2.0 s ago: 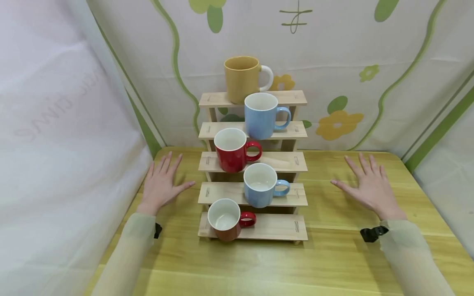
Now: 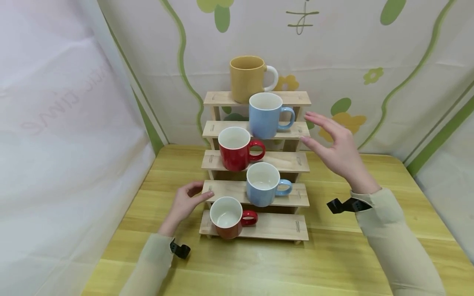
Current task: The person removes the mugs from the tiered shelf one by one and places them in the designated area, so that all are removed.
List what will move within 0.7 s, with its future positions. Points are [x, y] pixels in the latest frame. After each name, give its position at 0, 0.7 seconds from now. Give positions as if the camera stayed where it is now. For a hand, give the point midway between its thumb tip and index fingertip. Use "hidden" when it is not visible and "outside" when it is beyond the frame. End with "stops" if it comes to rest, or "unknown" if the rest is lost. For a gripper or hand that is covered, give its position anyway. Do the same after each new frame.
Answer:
right hand: [305, 127] [291, 83]

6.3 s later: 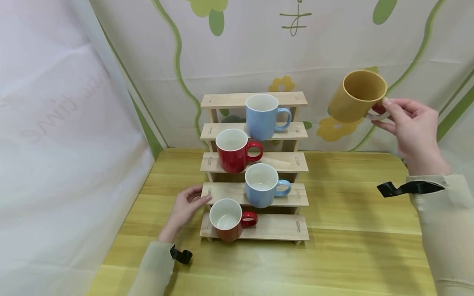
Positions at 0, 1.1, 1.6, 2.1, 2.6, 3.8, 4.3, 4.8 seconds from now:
yellow mug with white handle: [357, 96] [336, 140] [329, 150] [325, 155] [322, 158] stops
right hand: [386, 102] [358, 144] [347, 155] [341, 160] [335, 162] [329, 164] [329, 166] [338, 157]

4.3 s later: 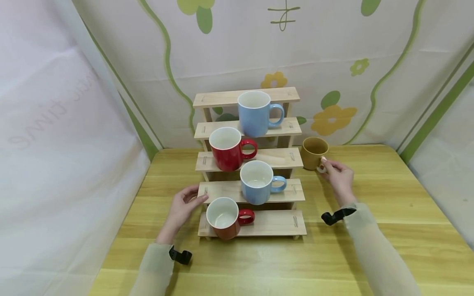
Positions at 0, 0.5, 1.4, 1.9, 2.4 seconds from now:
right hand: [324, 161] [333, 151] [328, 114] [305, 104] unknown

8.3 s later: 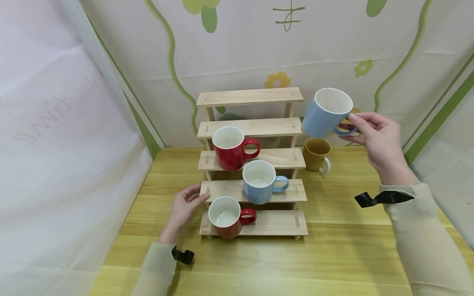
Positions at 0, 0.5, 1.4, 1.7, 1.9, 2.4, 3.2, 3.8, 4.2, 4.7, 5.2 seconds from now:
light blue mug: [327, 113] [340, 121] [357, 130] [359, 132] [360, 134] [357, 141] [352, 148] [348, 154] stops
right hand: [352, 116] [366, 123] [381, 135] [382, 137] [382, 140] [376, 147] [367, 153] [361, 159] [358, 160] stops

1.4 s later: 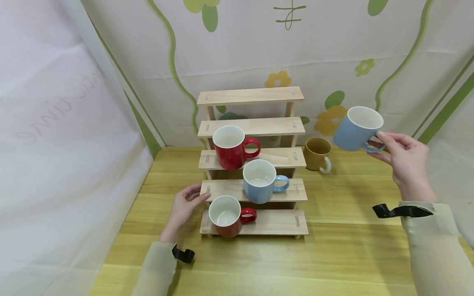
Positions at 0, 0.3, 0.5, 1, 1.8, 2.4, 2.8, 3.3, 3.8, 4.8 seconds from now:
light blue mug: [358, 128] [360, 130] [361, 133] [358, 140] [353, 147] [349, 154] stops
right hand: [382, 134] [383, 136] [383, 139] [377, 147] [368, 153] [362, 159] [359, 160] [359, 160] [359, 162] [368, 150]

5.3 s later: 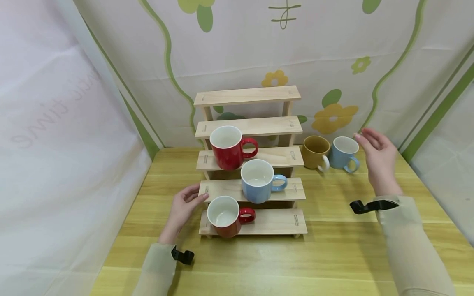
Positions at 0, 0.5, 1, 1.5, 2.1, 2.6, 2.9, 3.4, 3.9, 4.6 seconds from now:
right hand: [364, 131] [338, 124] [307, 130] [275, 140] [253, 142] [248, 141] stops

